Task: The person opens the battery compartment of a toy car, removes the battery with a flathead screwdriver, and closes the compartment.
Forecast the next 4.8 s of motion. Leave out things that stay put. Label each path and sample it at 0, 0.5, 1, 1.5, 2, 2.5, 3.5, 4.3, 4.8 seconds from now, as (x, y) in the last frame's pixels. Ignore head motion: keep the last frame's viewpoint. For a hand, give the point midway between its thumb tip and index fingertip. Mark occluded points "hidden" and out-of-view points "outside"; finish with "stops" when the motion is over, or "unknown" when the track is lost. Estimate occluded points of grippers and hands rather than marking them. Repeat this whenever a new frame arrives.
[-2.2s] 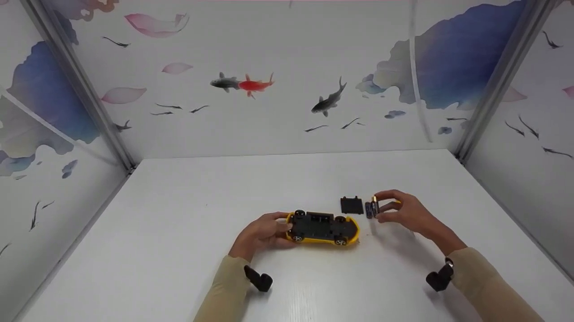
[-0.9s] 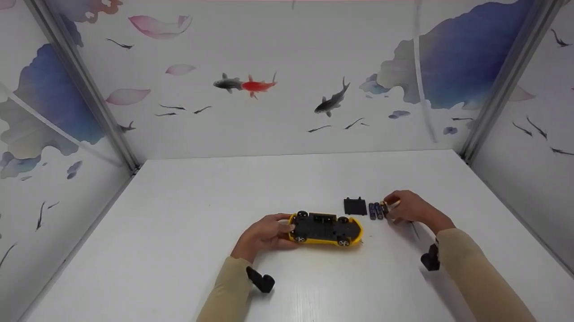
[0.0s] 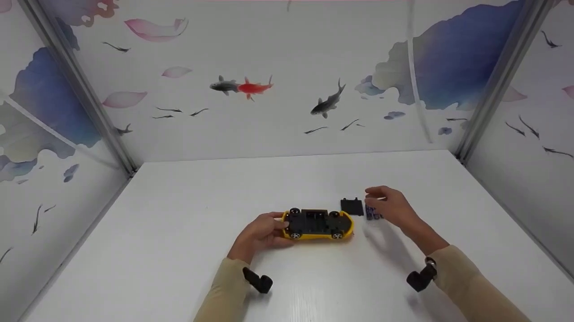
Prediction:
yellow toy car: (318, 224) (315, 206) (315, 197) (316, 194) (318, 193) (312, 204) (304, 219) stops
left hand: (293, 219) (289, 205) (291, 200) (299, 205) (304, 210) (298, 199) (294, 204) (291, 205) (289, 204)
right hand: (368, 195) (353, 206) (341, 204) (338, 194) (336, 189) (330, 197) (320, 210) (333, 206) (350, 197)

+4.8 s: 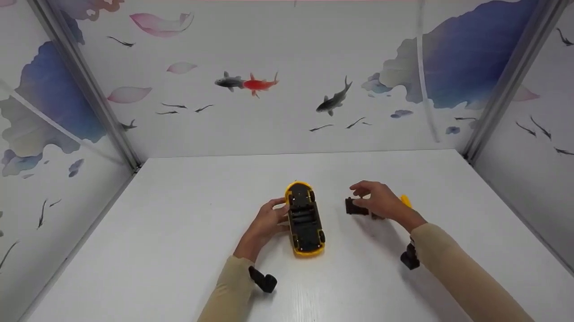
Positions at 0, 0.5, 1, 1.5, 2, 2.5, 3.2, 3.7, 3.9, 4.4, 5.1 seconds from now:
black battery cover: (356, 207) (356, 207) (354, 206) (350, 204) (346, 201) (342, 193) (327, 189) (316, 197) (310, 202) (303, 213) (302, 215)
right hand: (355, 197) (361, 197) (363, 202) (357, 199) (355, 193) (354, 183) (341, 179) (329, 187) (323, 192) (316, 202) (314, 207)

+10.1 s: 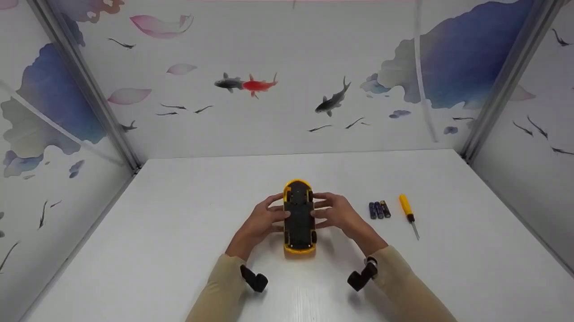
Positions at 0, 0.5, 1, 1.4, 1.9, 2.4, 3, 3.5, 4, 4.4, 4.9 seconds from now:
yellow toy car: (300, 216) (298, 214) (298, 211) (299, 210) (300, 207) (298, 205) (300, 203) (302, 202) (301, 202) (296, 203) (295, 205)
left hand: (292, 204) (289, 199) (290, 198) (290, 198) (296, 199) (293, 192) (293, 195) (297, 198) (296, 199) (292, 200) (290, 202)
right hand: (316, 205) (313, 206) (314, 202) (311, 200) (304, 202) (303, 200) (309, 194) (315, 191) (317, 192) (312, 195) (308, 206)

